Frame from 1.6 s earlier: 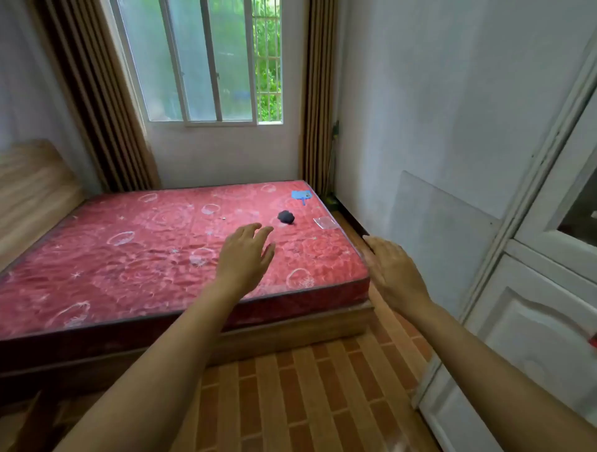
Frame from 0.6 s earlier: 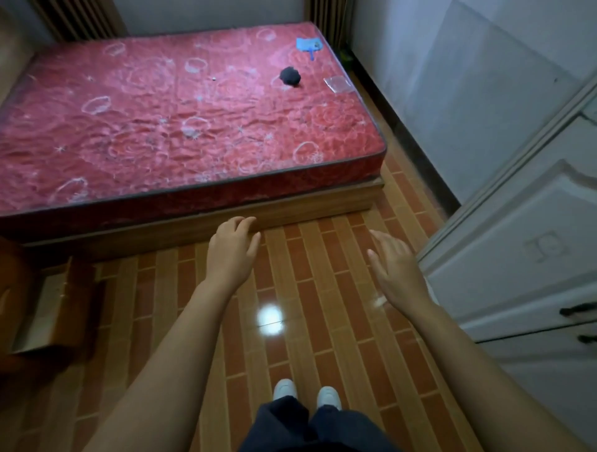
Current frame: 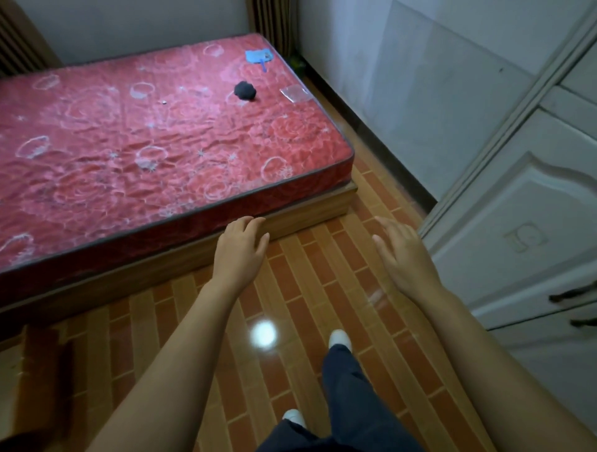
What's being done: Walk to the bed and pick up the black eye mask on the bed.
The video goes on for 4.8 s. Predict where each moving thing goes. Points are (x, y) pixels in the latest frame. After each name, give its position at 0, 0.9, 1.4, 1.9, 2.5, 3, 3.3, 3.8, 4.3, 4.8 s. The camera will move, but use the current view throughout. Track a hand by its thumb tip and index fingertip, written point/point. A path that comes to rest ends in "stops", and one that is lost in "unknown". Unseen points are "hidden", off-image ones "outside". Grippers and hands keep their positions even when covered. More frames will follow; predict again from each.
left hand: (266, 233)/(260, 217) (327, 114)/(319, 107) (316, 66)/(310, 62) (304, 42)/(298, 40) (316, 22)/(307, 21) (311, 19)/(300, 20) (306, 18)/(296, 19) (289, 42)/(278, 40) (271, 99)/(260, 97) (273, 115)/(256, 115)
right hand: (375, 235)/(375, 216) (409, 100)/(406, 96) (377, 52)/(376, 50) (356, 23)/(354, 23) (356, 4)/(351, 3) (337, 2)/outside outside (310, 23)/(303, 20) (285, 74)/(279, 72) (265, 90)/(263, 91)

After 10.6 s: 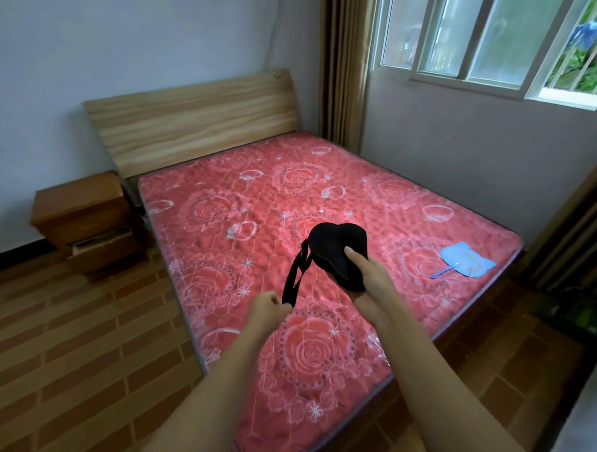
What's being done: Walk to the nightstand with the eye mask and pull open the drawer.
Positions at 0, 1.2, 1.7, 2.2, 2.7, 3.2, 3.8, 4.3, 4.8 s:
black eye mask: (337, 253) (236, 293) (87, 351) outside outside outside (31, 222) (22, 191) (13, 175)
left hand: (286, 308)/(278, 311) (192, 302)/(216, 300) (22, 390)/(52, 376) outside outside outside (1, 227)/(6, 229) outside/(1, 194) outside
right hand: (341, 251)/(335, 247) (239, 289)/(237, 289) (87, 342)/(95, 337) outside outside (6, 319)/(11, 313) (40, 215)/(40, 219) (31, 189)/(36, 192) (23, 172)/(26, 174)

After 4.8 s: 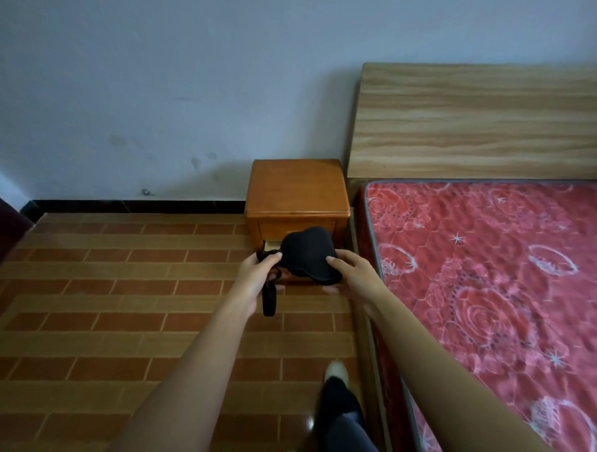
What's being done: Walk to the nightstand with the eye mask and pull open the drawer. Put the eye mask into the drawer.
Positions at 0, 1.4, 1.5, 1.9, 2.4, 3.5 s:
black eye mask: (309, 253) (319, 173) (316, 183) (312, 225) (313, 243) (292, 253)
left hand: (280, 254)/(281, 252) (295, 173)/(298, 176) (292, 185)/(295, 184) (294, 228)/(295, 226) (284, 252)/(289, 252) (283, 268)/(275, 258)
right hand: (327, 256)/(322, 251) (329, 180)/(330, 181) (326, 190)/(327, 190) (322, 231)/(322, 229) (321, 250)/(321, 247) (300, 253)/(301, 252)

